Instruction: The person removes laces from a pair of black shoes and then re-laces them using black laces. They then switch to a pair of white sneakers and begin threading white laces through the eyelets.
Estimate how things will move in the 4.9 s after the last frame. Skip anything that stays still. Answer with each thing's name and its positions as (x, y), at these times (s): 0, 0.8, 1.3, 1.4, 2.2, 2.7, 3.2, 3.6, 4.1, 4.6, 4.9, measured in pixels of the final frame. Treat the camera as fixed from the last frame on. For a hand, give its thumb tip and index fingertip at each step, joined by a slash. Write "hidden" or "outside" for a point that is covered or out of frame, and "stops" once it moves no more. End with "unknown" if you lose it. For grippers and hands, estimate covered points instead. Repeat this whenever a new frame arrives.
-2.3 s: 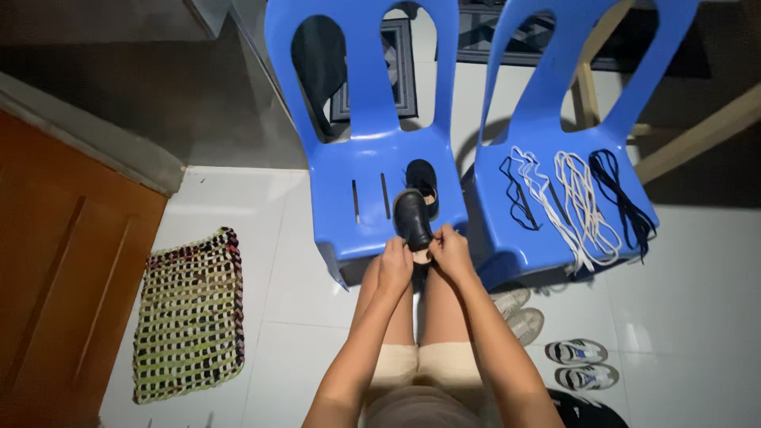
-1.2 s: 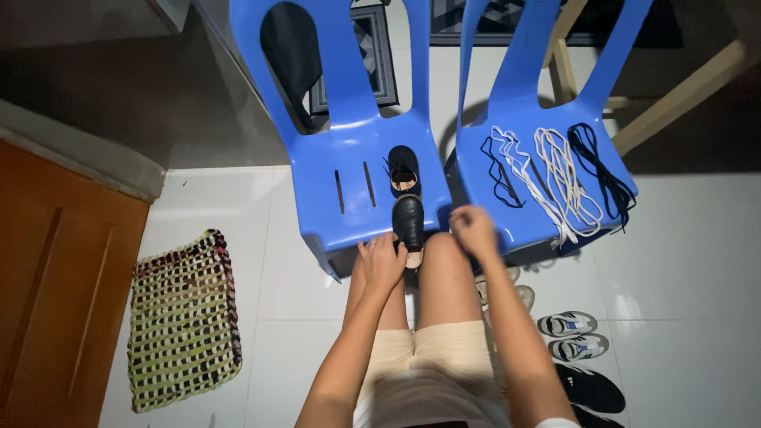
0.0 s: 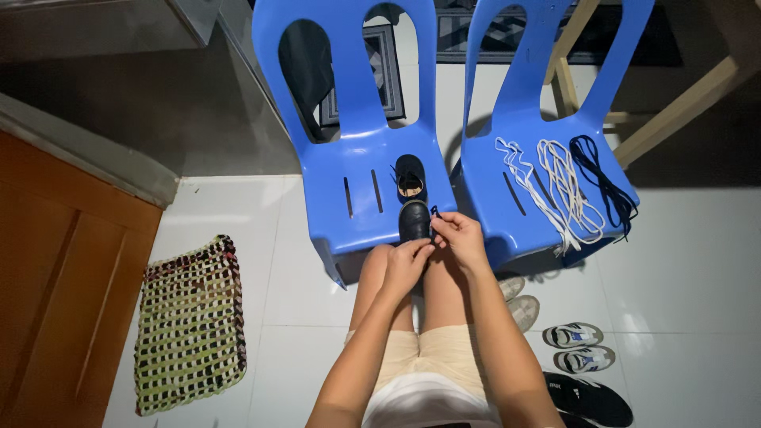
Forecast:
short black shoelace: (433, 221) (427, 187) (389, 205) (385, 205) (387, 205) (388, 205) (438, 225) (437, 227) (426, 225) (433, 230) (435, 222)
left hand: (431, 247)/(429, 240) (362, 192)/(359, 185) (394, 227)/(393, 223) (399, 227)/(396, 223) (402, 223)/(398, 222) (406, 227)/(402, 228) (406, 235)/(397, 224) (434, 232)/(445, 239) (410, 223)/(415, 224) (415, 234)/(416, 230) (423, 235)/(422, 232)
right hand: (434, 222)/(433, 219) (484, 174)/(480, 171) (422, 225)/(421, 217) (419, 228)/(421, 221) (411, 233)/(414, 225) (412, 230)/(412, 225) (459, 227)/(462, 223) (452, 233)/(453, 229) (436, 219)/(438, 214) (440, 233)/(445, 231) (436, 221)/(437, 217)

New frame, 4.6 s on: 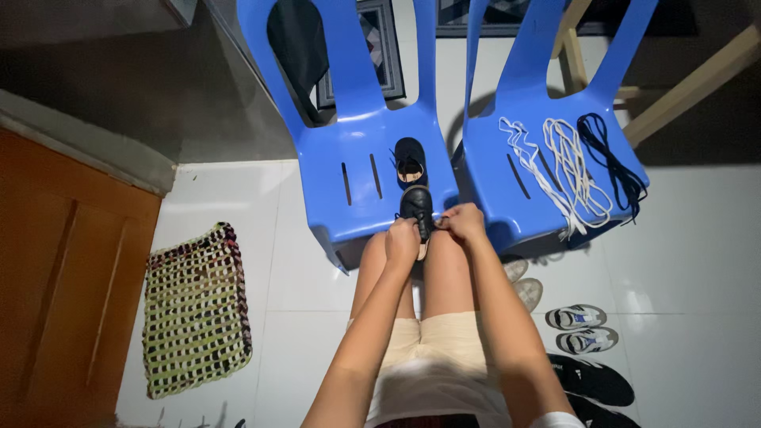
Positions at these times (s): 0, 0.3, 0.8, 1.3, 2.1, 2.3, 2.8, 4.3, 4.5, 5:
short black shoelace: (432, 220) (434, 212) (433, 214) (428, 217) (407, 223) (410, 220) (413, 219) (398, 225) stops
left hand: (413, 225)/(414, 220) (422, 226)/(420, 222) (424, 222)/(420, 216) (421, 222)/(420, 218) (415, 246)/(416, 243) (416, 229)/(413, 225) (424, 230)/(421, 222) (399, 233)/(404, 233) (402, 233)/(411, 231) (403, 230)/(414, 233)
right hand: (439, 224)/(444, 221) (435, 210)/(437, 206) (431, 214)/(434, 212) (428, 218)/(432, 219) (424, 206)/(423, 206) (429, 219)/(426, 209) (429, 221)/(426, 213) (419, 240)/(413, 233) (415, 242)/(409, 233) (414, 234)/(413, 228)

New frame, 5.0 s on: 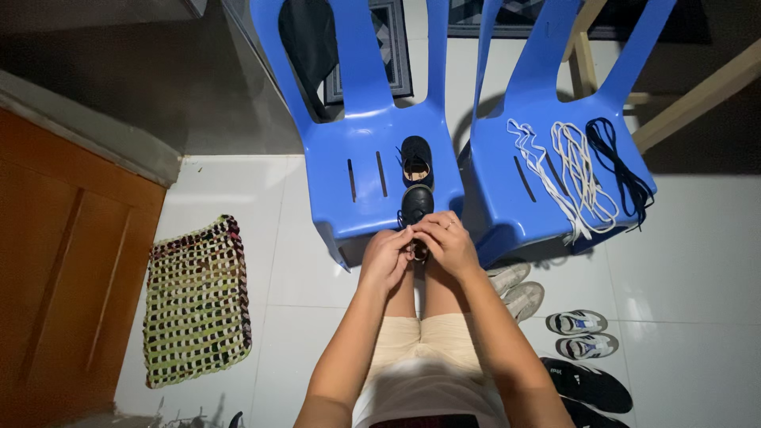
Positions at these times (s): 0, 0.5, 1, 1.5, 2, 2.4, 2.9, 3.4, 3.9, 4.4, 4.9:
short black shoelace: (403, 222) (414, 224) (414, 222) (413, 220) (439, 231) (442, 238) (437, 243) (439, 249) (434, 252) (427, 222) (415, 192)
left hand: (408, 227)/(418, 231) (409, 226)/(417, 226) (412, 230)/(417, 229) (413, 231)/(418, 229) (395, 213)/(400, 209) (409, 215)/(407, 208) (409, 212)/(406, 210) (405, 202)/(408, 209) (404, 215)/(404, 209) (415, 205)/(418, 201) (410, 192)/(413, 185)
right hand: (419, 232)/(418, 225) (429, 238)/(425, 231) (421, 243)/(419, 233) (423, 236)/(422, 223) (458, 242)/(459, 241) (461, 258)/(463, 256) (460, 266)/(456, 266) (465, 285)/(460, 287) (455, 301)/(453, 299) (460, 222)/(456, 220) (428, 175)/(418, 166)

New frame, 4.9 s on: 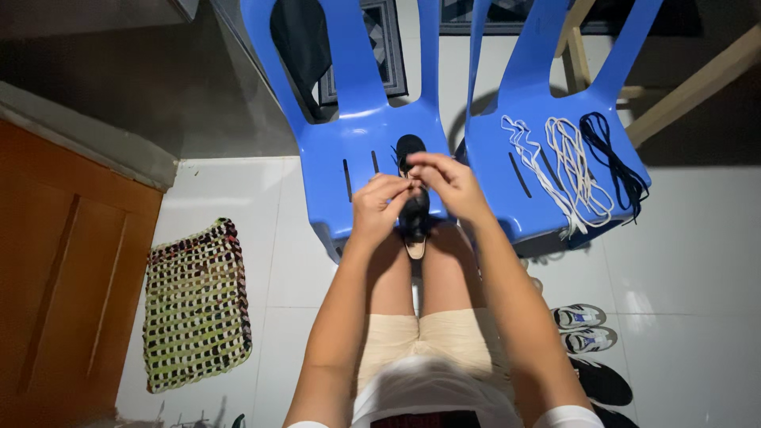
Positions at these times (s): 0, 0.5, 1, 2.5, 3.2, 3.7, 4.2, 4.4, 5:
black leather shoe: (414, 220) (407, 221) (414, 250) (415, 219) (417, 218) (413, 214) (415, 216) stops
short black shoelace: (415, 190) (366, 204) (469, 198) (442, 203) (443, 199) (417, 199) (426, 198) (425, 198) (421, 183)
left hand: (410, 190)/(412, 183) (342, 190)/(340, 185) (458, 202)/(468, 186) (404, 217)/(403, 212) (405, 220)/(405, 217) (413, 224)/(414, 220) (408, 231)/(410, 223) (410, 229)/(410, 222) (408, 195)/(408, 181)
right hand: (427, 174)/(417, 164) (429, 209)/(410, 201) (454, 203)/(451, 196) (439, 199)/(434, 198) (437, 202)/(433, 199) (411, 201)/(410, 196) (420, 197)/(417, 194) (423, 197)/(418, 194) (421, 189)/(418, 182)

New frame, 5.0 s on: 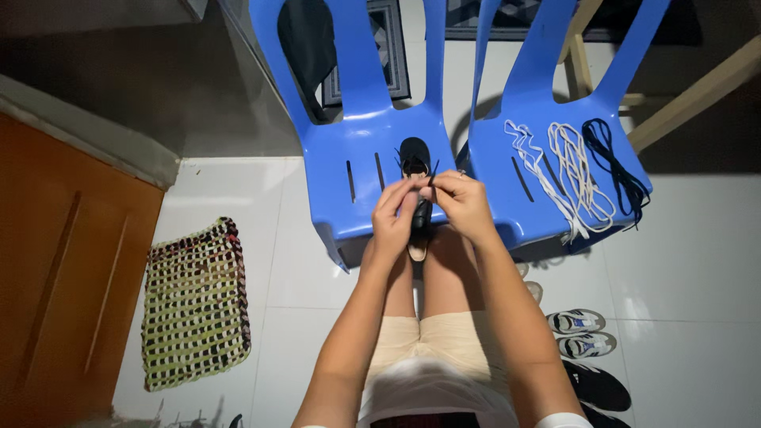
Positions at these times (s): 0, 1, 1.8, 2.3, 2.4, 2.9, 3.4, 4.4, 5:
short black shoelace: (426, 183) (427, 197) (427, 246) (446, 233) (447, 232) (442, 213) (404, 219) (397, 218) (396, 215)
left hand: (413, 194)/(412, 181) (394, 181)/(400, 177) (440, 280)/(444, 273) (429, 244)/(420, 238) (425, 239)/(419, 238) (353, 212)/(349, 214) (433, 229)/(427, 224) (426, 228)/(425, 219) (424, 228)/(425, 218)
right hand: (427, 189)/(423, 182) (456, 194)/(452, 196) (445, 242)/(433, 249) (477, 225)/(468, 226) (475, 224)/(467, 226) (486, 213)/(480, 211) (460, 211)/(459, 201) (440, 210)/(440, 208) (440, 216)/(440, 210)

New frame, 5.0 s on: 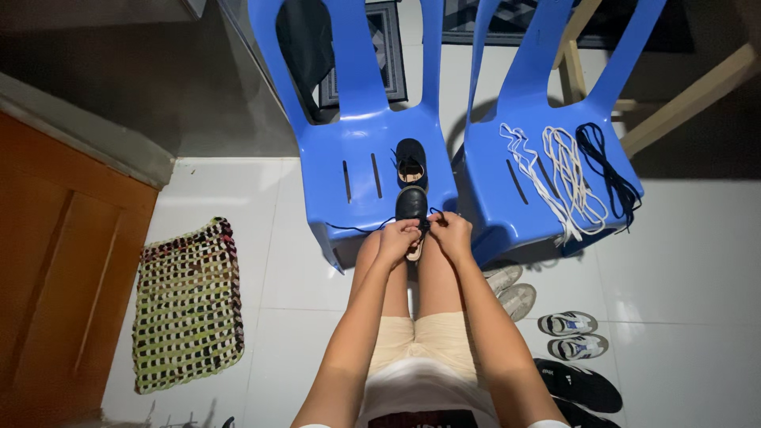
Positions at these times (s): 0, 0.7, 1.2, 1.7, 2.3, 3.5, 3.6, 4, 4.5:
short black shoelace: (390, 221) (389, 221) (390, 222) (392, 221) (382, 266) (393, 242) (388, 245) (387, 248) (404, 228)
left hand: (419, 233)/(419, 223) (417, 233)/(417, 222) (416, 230)/(419, 221) (418, 224)/(417, 224) (356, 292)/(354, 290) (376, 252)/(372, 254) (365, 263)/(363, 264) (367, 268)/(368, 267) (398, 219)/(394, 217)

